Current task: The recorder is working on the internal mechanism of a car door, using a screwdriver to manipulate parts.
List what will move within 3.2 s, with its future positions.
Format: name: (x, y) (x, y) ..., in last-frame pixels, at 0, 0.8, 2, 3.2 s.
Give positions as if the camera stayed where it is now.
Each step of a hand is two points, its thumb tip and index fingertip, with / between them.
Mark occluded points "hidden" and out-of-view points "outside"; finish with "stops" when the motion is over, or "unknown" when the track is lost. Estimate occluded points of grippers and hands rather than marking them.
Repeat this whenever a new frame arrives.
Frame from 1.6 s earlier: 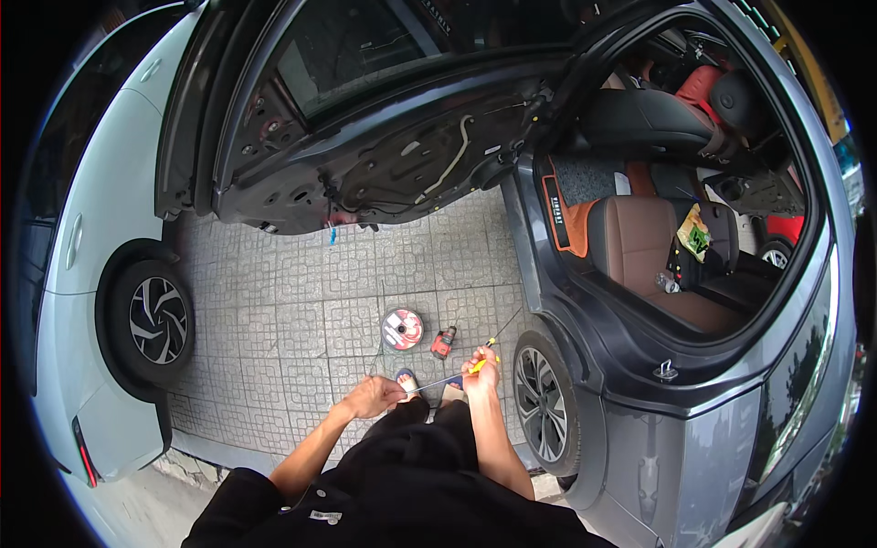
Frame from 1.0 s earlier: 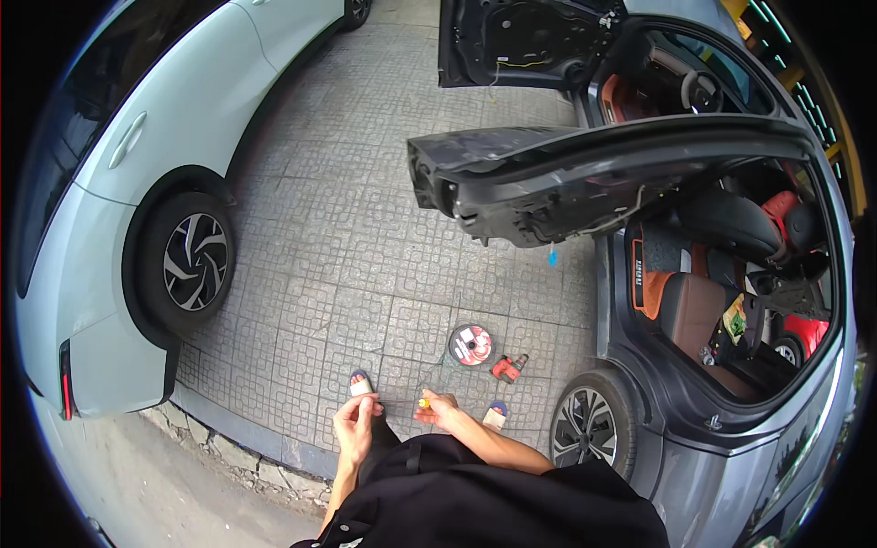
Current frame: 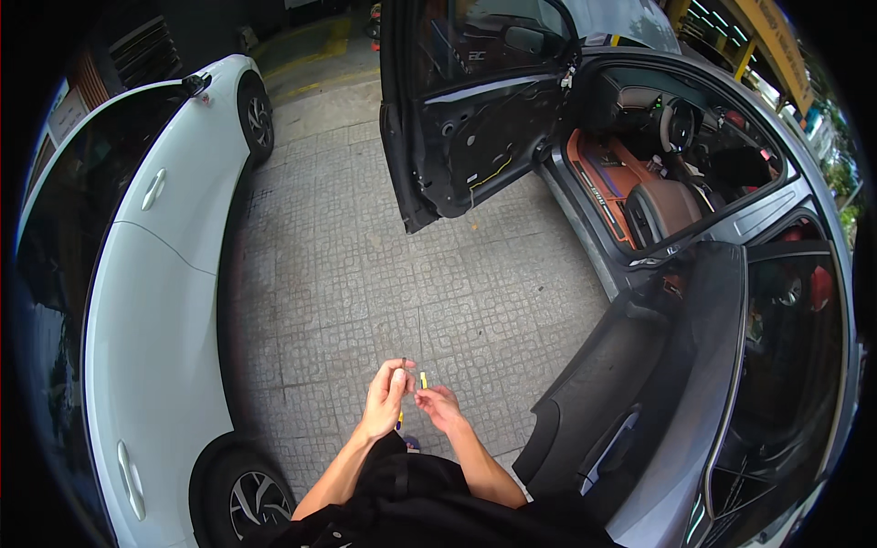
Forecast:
large screwdriver with yellow and blue handle: (401, 404) (599, 197) (672, 223) (675, 222)
thin long screwdriver with small yellow handle: (422, 364) (556, 278) (611, 235) hidden
left hand: (401, 371)/(412, 367) (622, 204)/(627, 207) (683, 240)/(677, 247) (687, 241)/(683, 249)
right hand: (418, 390)/(425, 389) (543, 281)/(549, 276) (612, 229)/(602, 219) unknown

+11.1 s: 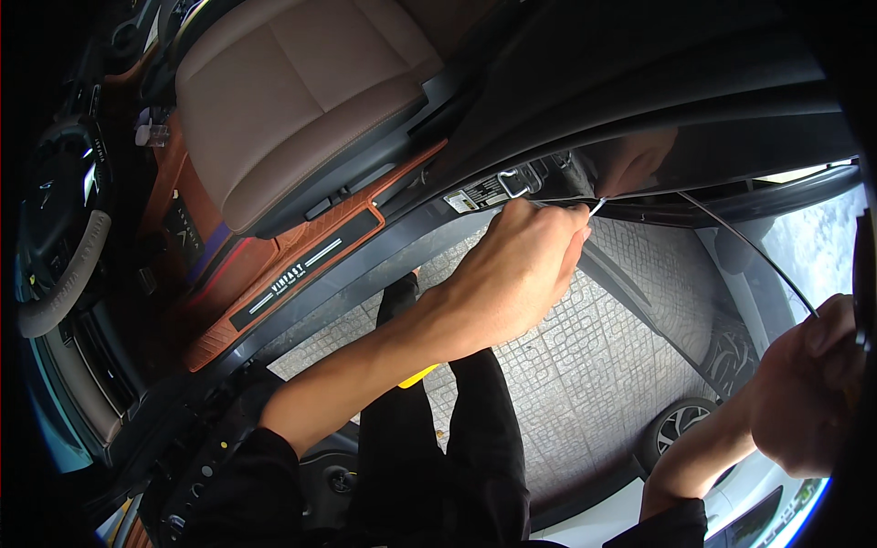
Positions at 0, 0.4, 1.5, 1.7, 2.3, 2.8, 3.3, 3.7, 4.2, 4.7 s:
large screwdriver with yellow and blue handle: (486, 308) (484, 306) (490, 292) (485, 292) (489, 289) (490, 287) (489, 280) (488, 285) (481, 280) (478, 278)
thin long screwdriver with small yellow handle: (774, 267) (739, 260) (575, 336) (568, 331) (552, 315) (539, 306) (533, 300) (517, 291) (519, 284) (515, 282)
left hand: (582, 234)/(583, 219) (582, 235)/(572, 243) (564, 248)/(577, 212) (559, 251)/(574, 213) (556, 253)/(569, 210) (557, 249)/(576, 209) (557, 246)/(576, 208) (552, 241)/(573, 205) (545, 246)/(562, 207) (544, 244)/(563, 206)

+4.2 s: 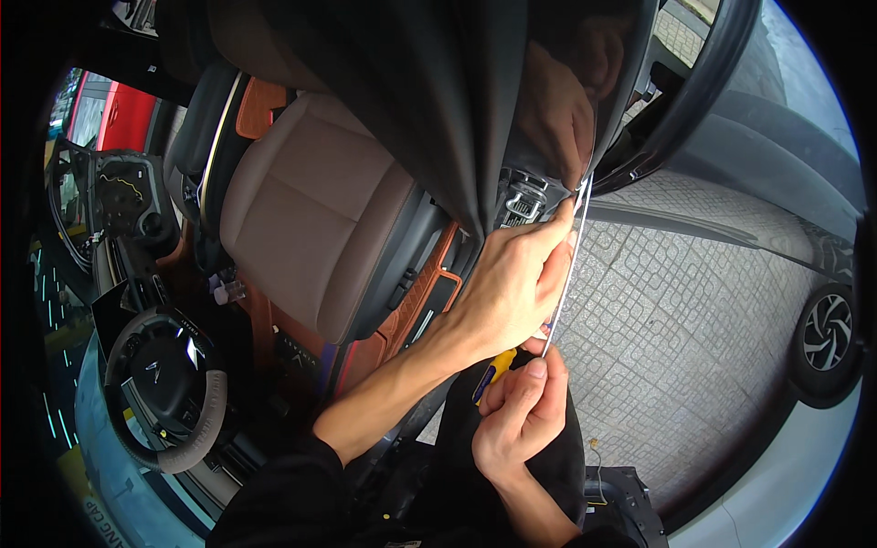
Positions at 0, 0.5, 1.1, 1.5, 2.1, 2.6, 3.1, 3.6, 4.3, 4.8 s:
thin long screwdriver with small yellow handle: (562, 297) (556, 298) (554, 294) (557, 292) (568, 298) (572, 298) (576, 296) stops
left hand: (566, 254)/(565, 208) (564, 252)/(565, 207) (560, 250)/(573, 202) (560, 250)/(573, 202) (565, 253)/(573, 202) (567, 247)/(580, 200) (568, 248)/(580, 201) (564, 260)/(569, 211) (568, 247)/(583, 197) (569, 246)/(582, 198)
right hand: (537, 367)/(527, 340) (531, 363)/(521, 336) (528, 361)/(516, 334) (532, 358)/(518, 333) (543, 373)/(532, 343) (551, 370)/(539, 342) (557, 366)/(546, 341) (561, 364)/(549, 337) (565, 357)/(551, 335) (562, 354)/(546, 333)

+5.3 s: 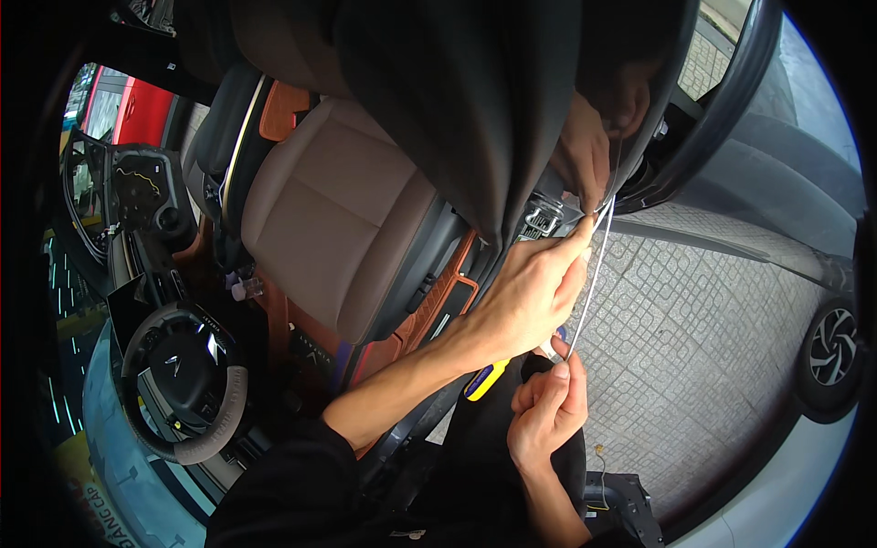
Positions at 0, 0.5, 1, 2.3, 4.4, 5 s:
large screwdriver with yellow and blue handle: (526, 318) (518, 337) (630, 429) hidden (509, 74) (520, 55)
thin long screwdriver with small yellow handle: (586, 304) (573, 372) (639, 452) hidden (527, 84) (549, 77)
left hand: (583, 263)/(595, 217) (538, 329)/(551, 300) (634, 416)/(634, 413) unknown
right hand: (563, 368)/(554, 341) (553, 429)/(550, 408) (623, 454)/(625, 451) (824, 359)/(820, 365) (522, 84)/(508, 70) (634, 176)/(591, 194)

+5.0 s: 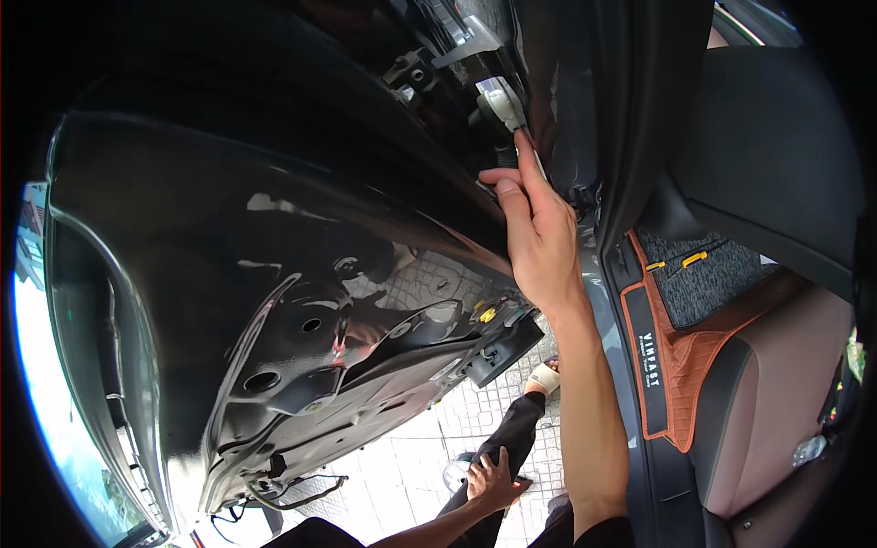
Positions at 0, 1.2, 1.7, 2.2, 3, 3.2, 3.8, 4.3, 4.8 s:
white wiring connector with black rubber boot: (497, 107) (502, 104) (505, 111) (504, 119) (508, 126) (511, 126) (508, 134) (503, 133) (481, 124)
left hand: (530, 484)/(502, 449) (535, 475)/(503, 449) (530, 477)/(502, 451) (539, 473)/(508, 450) (536, 472)/(506, 451) (536, 473)/(506, 453) (536, 473)/(505, 455) (533, 471)/(503, 454) (502, 464)/(491, 452)
right hand: (512, 183)/(522, 133) (503, 121)/(491, 143) (490, 112)/(488, 136) (478, 123)/(481, 142) (475, 137)/(499, 149) (470, 133)/(497, 138) (494, 156)/(491, 157) (481, 148)/(487, 163) (485, 173)/(485, 164)

